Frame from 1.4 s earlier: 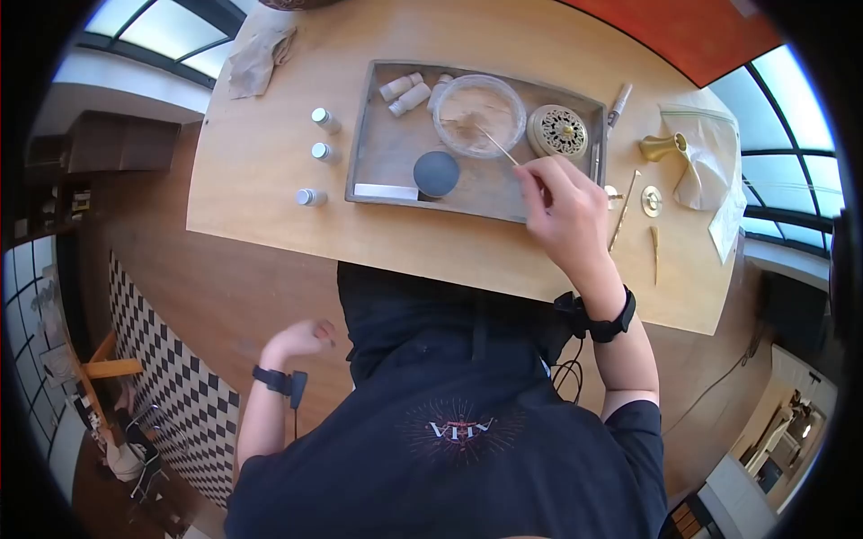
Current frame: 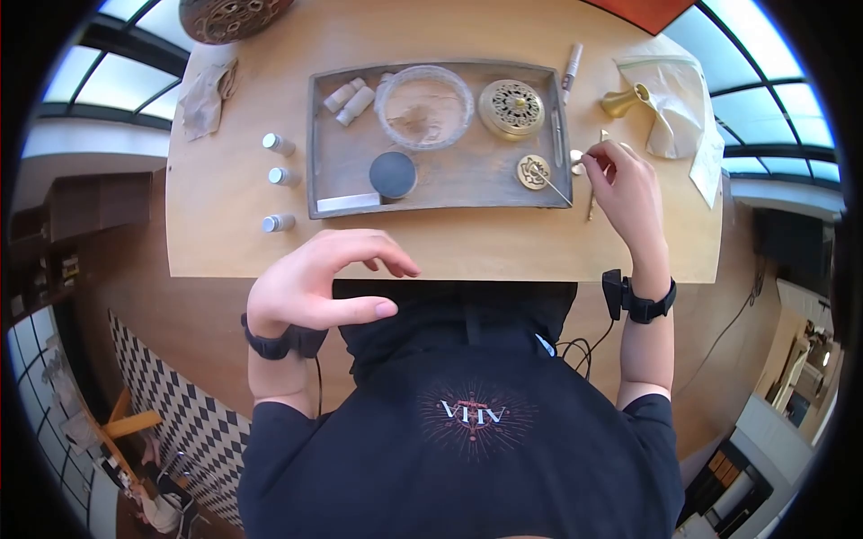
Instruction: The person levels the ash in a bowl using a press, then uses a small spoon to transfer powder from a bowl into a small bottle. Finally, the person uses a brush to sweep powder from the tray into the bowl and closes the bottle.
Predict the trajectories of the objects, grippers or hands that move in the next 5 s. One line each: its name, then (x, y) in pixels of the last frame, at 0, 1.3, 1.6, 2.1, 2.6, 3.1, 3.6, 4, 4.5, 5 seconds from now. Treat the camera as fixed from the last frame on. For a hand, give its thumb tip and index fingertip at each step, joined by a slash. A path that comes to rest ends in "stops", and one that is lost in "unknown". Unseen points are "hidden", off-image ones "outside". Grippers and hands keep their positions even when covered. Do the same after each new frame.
brass ash press: (578, 162) (379, 103) (378, 104) (381, 100) (396, 96) (398, 98) (404, 102) (404, 102) (406, 95) (411, 110)
left hand: (393, 313)/(414, 273) (512, 296)/(497, 309) stops
right hand: (588, 160)/(594, 159) (398, 99)/(402, 90) (398, 102)/(402, 93) (402, 93)/(407, 86) (415, 94)/(424, 87) (419, 93)/(424, 86) (427, 99)/(434, 93) (427, 99)/(432, 92) (434, 91)/(439, 85) (439, 106)/(443, 101)

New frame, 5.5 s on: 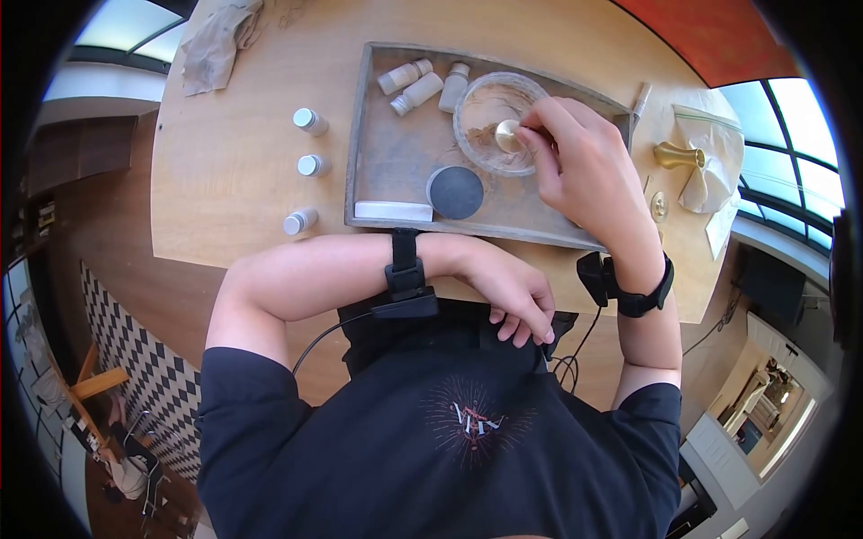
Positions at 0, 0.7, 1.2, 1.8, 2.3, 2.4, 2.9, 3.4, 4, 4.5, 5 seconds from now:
brass ash press: (510, 135) (500, 154) (501, 148) (490, 146) (495, 143) (509, 137) (499, 151) (503, 144) (485, 146) (485, 129) (477, 134)
right hand: (530, 135)/(536, 128) (517, 155)/(526, 149) (517, 148)/(526, 140) (507, 146)/(508, 138) (518, 136)/(519, 125) (528, 139)/(534, 130) (513, 147)/(518, 137) (523, 140)/(523, 130) (496, 142)/(505, 133) (509, 129)/(516, 121) (496, 143)/(497, 132)

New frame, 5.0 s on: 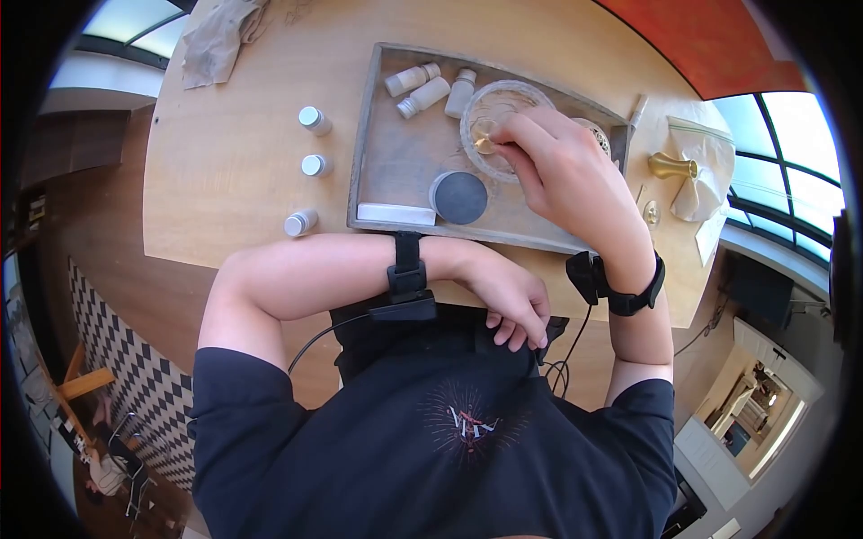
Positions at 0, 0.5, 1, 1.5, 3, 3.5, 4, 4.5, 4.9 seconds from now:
brass ash press: (485, 140) (512, 112) (494, 122) (511, 135) (535, 109) (538, 125) (542, 129) (529, 145) (534, 144)
right hand: (504, 150)/(506, 140) (534, 126)/(537, 115) (518, 124)/(513, 115) (534, 142)/(533, 135) (558, 108)/(557, 102) (555, 121)/(560, 119) (567, 129)/(570, 126) (547, 149)/(554, 147) (551, 151)/(558, 148)

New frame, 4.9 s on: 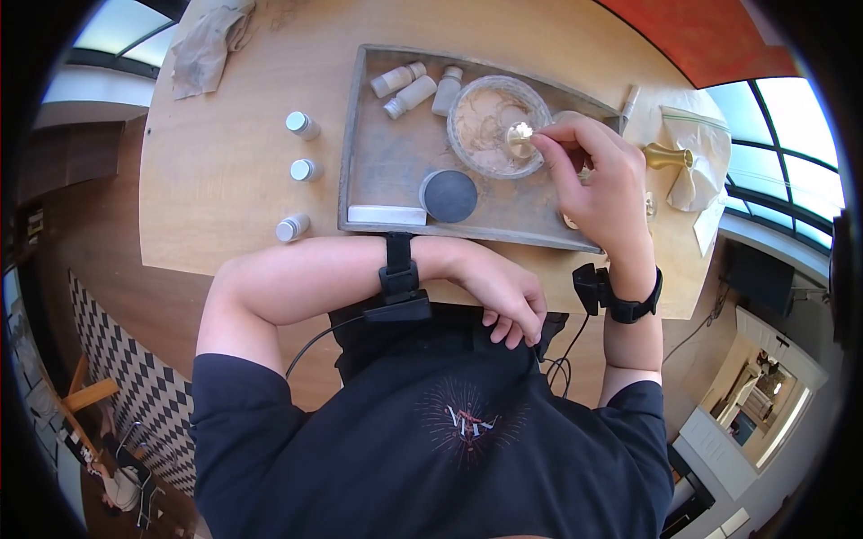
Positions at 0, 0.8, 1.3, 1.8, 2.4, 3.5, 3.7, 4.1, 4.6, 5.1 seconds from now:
brass ash press: (522, 139) (498, 149) (491, 146) (471, 130) (479, 108) (490, 104) (508, 103) (517, 110) (521, 123) (523, 134)
right hand: (539, 145)/(546, 141) (520, 154)/(527, 151) (502, 154)/(511, 148) (490, 135)/(498, 127) (497, 109)/(504, 101) (506, 97)/(512, 92) (521, 96)/(527, 93) (532, 105)/(538, 102) (537, 112)/(543, 107) (537, 125)/(546, 121)

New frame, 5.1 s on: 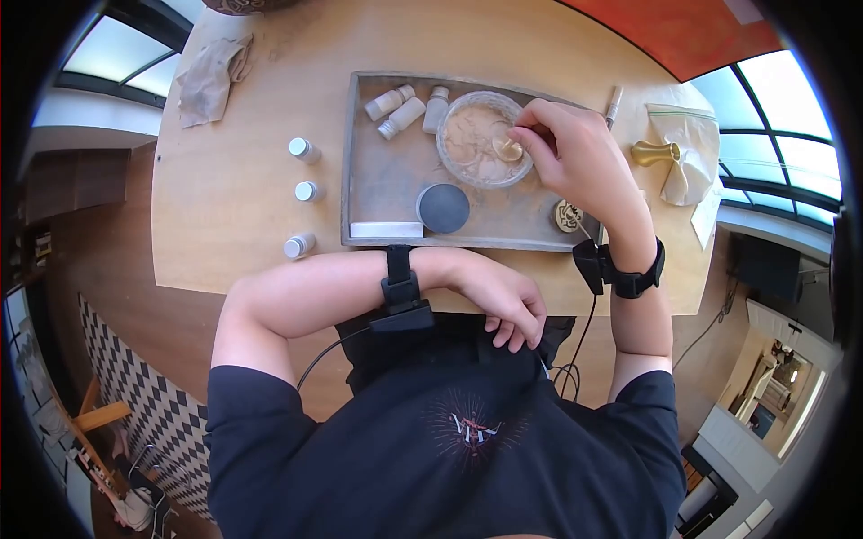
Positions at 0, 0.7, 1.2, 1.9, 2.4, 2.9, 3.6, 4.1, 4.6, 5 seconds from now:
brass ash press: (507, 144) (499, 161) (477, 165) (486, 138) (481, 137) (482, 136) (481, 136) (484, 125) (465, 133) (464, 134)
right hand: (519, 133)/(527, 129) (513, 153)/(521, 148) (492, 155)/(502, 151) (505, 131)/(512, 128) (496, 137)/(506, 134) (492, 138)/(501, 136) (492, 142)/(500, 139) (502, 124)/(509, 119) (479, 132)/(492, 128) (479, 132)/(490, 128)

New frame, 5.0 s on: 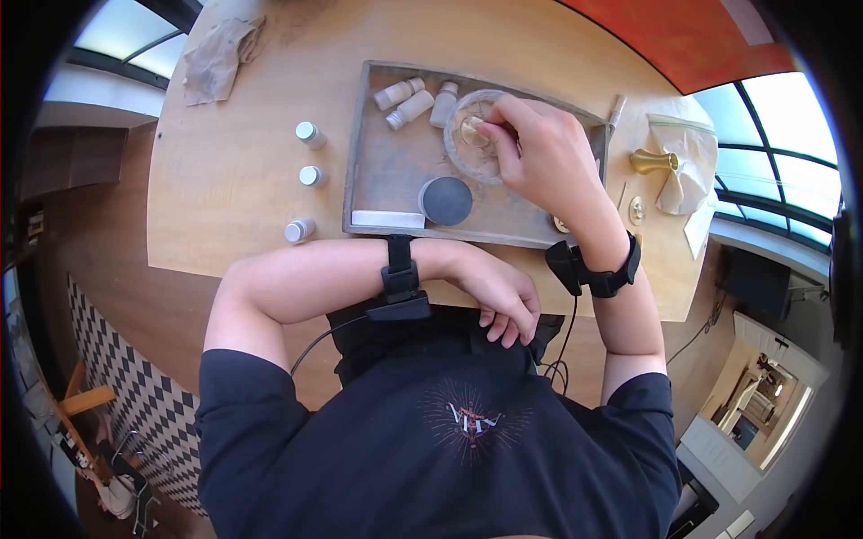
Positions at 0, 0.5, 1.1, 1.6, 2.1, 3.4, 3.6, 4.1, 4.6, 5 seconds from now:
brass ash press: (473, 129) (491, 113) (484, 118) (482, 121) (504, 128) (508, 144) (505, 144) (502, 145) (503, 161) (497, 157)
right hand: (488, 128)/(498, 125) (506, 108)/(517, 108) (493, 108)/(503, 108) (493, 111)/(504, 111) (514, 123)/(526, 121) (521, 138)/(533, 138) (518, 140)/(529, 139) (515, 139)/(526, 136) (520, 164)/(532, 162) (513, 157)/(524, 155)

